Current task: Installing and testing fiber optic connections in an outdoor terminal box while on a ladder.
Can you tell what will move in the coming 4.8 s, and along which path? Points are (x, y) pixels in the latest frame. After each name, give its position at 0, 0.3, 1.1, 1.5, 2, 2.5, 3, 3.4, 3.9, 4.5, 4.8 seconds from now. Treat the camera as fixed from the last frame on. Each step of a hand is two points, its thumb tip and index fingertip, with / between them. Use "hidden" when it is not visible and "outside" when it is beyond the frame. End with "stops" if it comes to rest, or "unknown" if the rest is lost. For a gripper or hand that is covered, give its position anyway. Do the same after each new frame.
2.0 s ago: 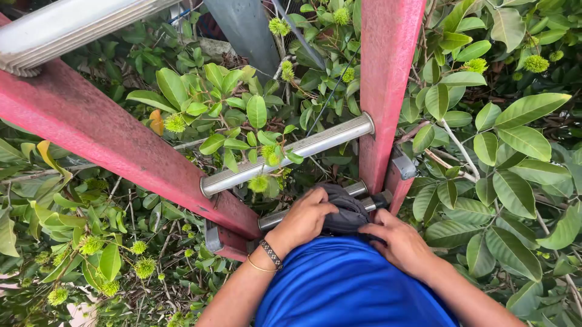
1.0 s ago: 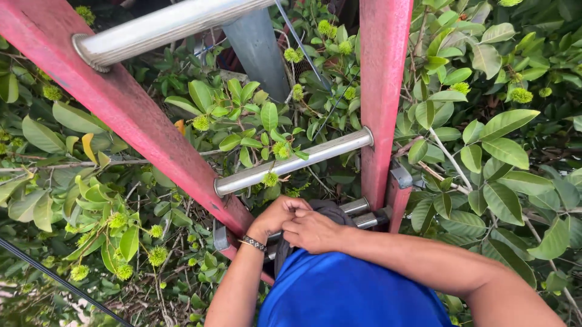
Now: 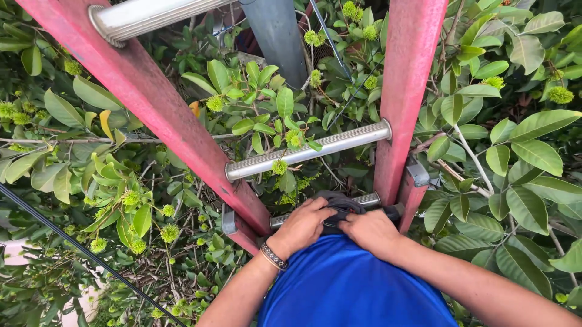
orange plastic fiber stripping guide: hidden hidden hidden hidden hidden hidden hidden hidden hidden (314, 201) (267, 181)
clear packet with green fiber connector: hidden hidden (354, 199) (349, 200) (310, 213) (310, 209) (310, 215) (308, 209) (289, 207) (281, 214) (238, 183)
left hand: (320, 224)/(335, 212) (317, 221)/(333, 211) (331, 238)/(329, 235) (339, 235)/(328, 210) (318, 224)/(311, 214) (318, 208)/(313, 204) (316, 211)/(312, 206) (317, 209)/(313, 205) (305, 204)/(301, 206) (314, 208)/(311, 195) (246, 168)/(271, 164)
right hand: (351, 232)/(344, 228) (338, 229)/(340, 230) (361, 208)/(369, 207) (356, 208)/(361, 204) (358, 239)/(340, 229) (337, 242)/(321, 220) (334, 243)/(331, 240) (320, 229)/(316, 225) (320, 236)/(316, 230) (337, 204)/(337, 204) (382, 79)/(344, 51)

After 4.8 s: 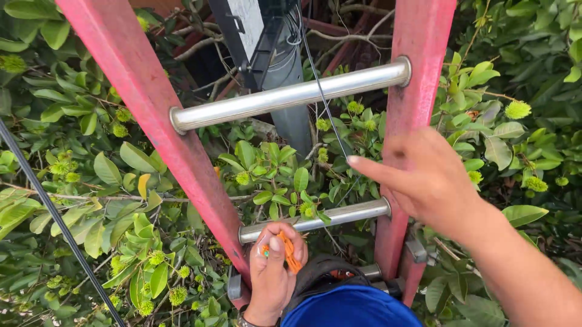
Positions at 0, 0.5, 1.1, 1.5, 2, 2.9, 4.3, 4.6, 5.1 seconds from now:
orange plastic fiber stripping guide: (289, 252) (270, 187) (270, 132) (240, 110) (220, 94) (230, 93) (238, 97) (243, 91) (246, 97)
clear packet with green fiber connector: (265, 252) (238, 197) (241, 151) (204, 122) (192, 104) (203, 103) (214, 106) (215, 110) (217, 124)
thin fiber optic drop cable: (323, 95) (330, 62) (317, 58) (292, 44) (295, 57) (299, 59) (290, 57) (292, 55) (306, 56)
left hand: (273, 240)/(292, 236) (263, 189)/(266, 175) (267, 140)/(271, 122) (229, 107)/(242, 101) (193, 98)/(212, 76) (204, 97)/(224, 75) (229, 102)/(237, 84) (231, 99)/(246, 78) (239, 96)/(256, 89)
right hand: (384, 181)/(357, 163) (296, 137)/(296, 132) (278, 146)/(275, 128) (284, 94)/(262, 74) (277, 117)/(277, 115) (277, 111)/(279, 112) (268, 107)/(269, 110) (271, 105)/(276, 107) (269, 109)/(275, 112)

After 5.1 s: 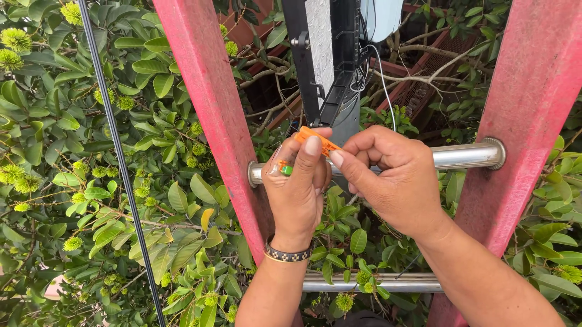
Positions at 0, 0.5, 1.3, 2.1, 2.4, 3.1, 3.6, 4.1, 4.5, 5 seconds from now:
orange plastic fiber stripping guide: (316, 142) (319, 144) (308, 163) (281, 181) (293, 168) (296, 135) (269, 135) (324, 184) (327, 183) (310, 172)
clear packet with green fiber connector: (282, 168) (279, 167) (285, 172) (276, 193) (285, 179) (296, 161) (306, 155) (346, 206) (345, 207) (338, 181)
thin fiber optic drop cable: (389, 102) (389, 104) (402, 111) (410, 112) (406, 112) (399, 109) (396, 95) (401, 108) (408, 111) (384, 110)
left hand: (311, 142)/(327, 133) (304, 139)/(322, 134) (324, 158)/(324, 144) (310, 167)/(302, 178) (333, 156)/(333, 157) (265, 138)/(286, 131) (240, 138)/(258, 127) (364, 188)/(366, 185) (358, 175)/(355, 172) (339, 159)/(334, 155)
right hand: (339, 157)/(344, 159) (340, 162)/(344, 156) (370, 172)/(371, 168) (359, 175)/(374, 177) (354, 178)/(366, 181) (331, 166)/(337, 153) (344, 151)/(343, 137) (377, 173)/(358, 157) (364, 178)/(367, 164) (345, 161)/(354, 164)

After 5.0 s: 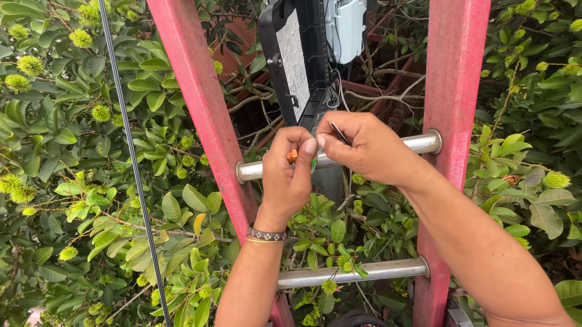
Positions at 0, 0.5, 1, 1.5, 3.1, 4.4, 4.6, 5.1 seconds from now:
orange plastic fiber stripping guide: (292, 156) (291, 127) (275, 111) (262, 108) (252, 110) hidden (349, 249) (312, 183)
clear packet with green fiber connector: (315, 162) (313, 127) (303, 129) (294, 128) (281, 112) hidden (358, 280) hidden
thin fiber optic drop cable: (345, 102) (344, 91) (359, 98) (346, 109) (324, 81) (355, 93) (356, 94) (360, 104)
left hand: (314, 143)/(310, 142) (315, 117)/(310, 117) (288, 89)/(288, 95) (272, 88)/(274, 93) (255, 90)/(259, 93) unknown
right hand: (319, 145)/(326, 148) (321, 108)/(321, 118) (311, 141)/(321, 141) (325, 169)/(335, 168) (306, 111)/(307, 110) (370, 115)/(374, 107) (369, 123)/(373, 114) (361, 157)/(361, 151)

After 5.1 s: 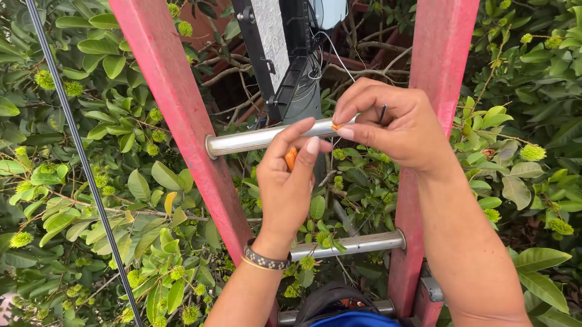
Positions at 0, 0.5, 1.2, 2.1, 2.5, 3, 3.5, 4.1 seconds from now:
orange plastic fiber stripping guide: (292, 158) (264, 137) (267, 140) (271, 149) (274, 151) (273, 154) (279, 159) (280, 159)
thin fiber optic drop cable: (346, 68) (342, 65) (343, 77) (348, 79) (351, 77) (354, 80) (350, 85) (350, 86)
small orange connector boot cap: (336, 127) (294, 115) (291, 125) (293, 126) (294, 125) (299, 125) (302, 127) (303, 128)
left hand: (315, 144)/(317, 129) (287, 125)/(288, 119) (286, 133)/(288, 124) (296, 134)/(293, 123) (297, 132)/(294, 127) (299, 138)/(299, 125) (303, 136)/(300, 126) (305, 138)/(301, 123)
right hand: (345, 130)/(346, 123) (329, 125)/(330, 117) (304, 138)/(312, 130) (300, 137)/(306, 129) (300, 135)/(305, 130) (312, 133)/(313, 131) (311, 133)/(315, 132) (316, 134)/(317, 132)

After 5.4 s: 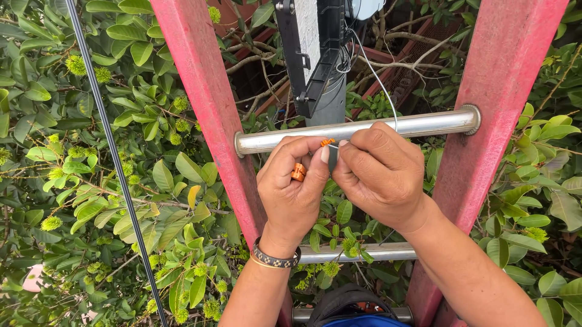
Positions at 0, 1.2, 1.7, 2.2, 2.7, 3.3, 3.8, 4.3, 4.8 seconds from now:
orange plastic fiber stripping guide: (298, 173) (295, 157) (302, 155) (291, 163) (288, 166) (300, 166) (301, 169) (308, 155) (317, 150)
thin fiber optic drop cable: (387, 95) (368, 85) (364, 85) (392, 84) (392, 84) (402, 79) (392, 92) (377, 81) (372, 84)
small orange connector boot cap: (327, 143) (325, 133) (328, 144) (323, 138) (319, 143) (327, 145) (330, 147) (331, 149) (340, 150)
left hand: (325, 151)/(322, 143) (320, 144)/(331, 132) (327, 151)/(334, 139) (324, 150)/(323, 137) (321, 152)/(319, 143) (328, 151)/(326, 147) (330, 154)/(327, 148) (329, 153)/(337, 146) (348, 161)/(344, 148)
right hand: (337, 152)/(343, 150) (342, 148)/(341, 150) (354, 150)/(350, 156) (340, 152)/(347, 146) (337, 160)/(339, 148) (338, 161)/(342, 150) (341, 157)/(346, 156) (350, 155)/(355, 162) (362, 151)/(361, 166)

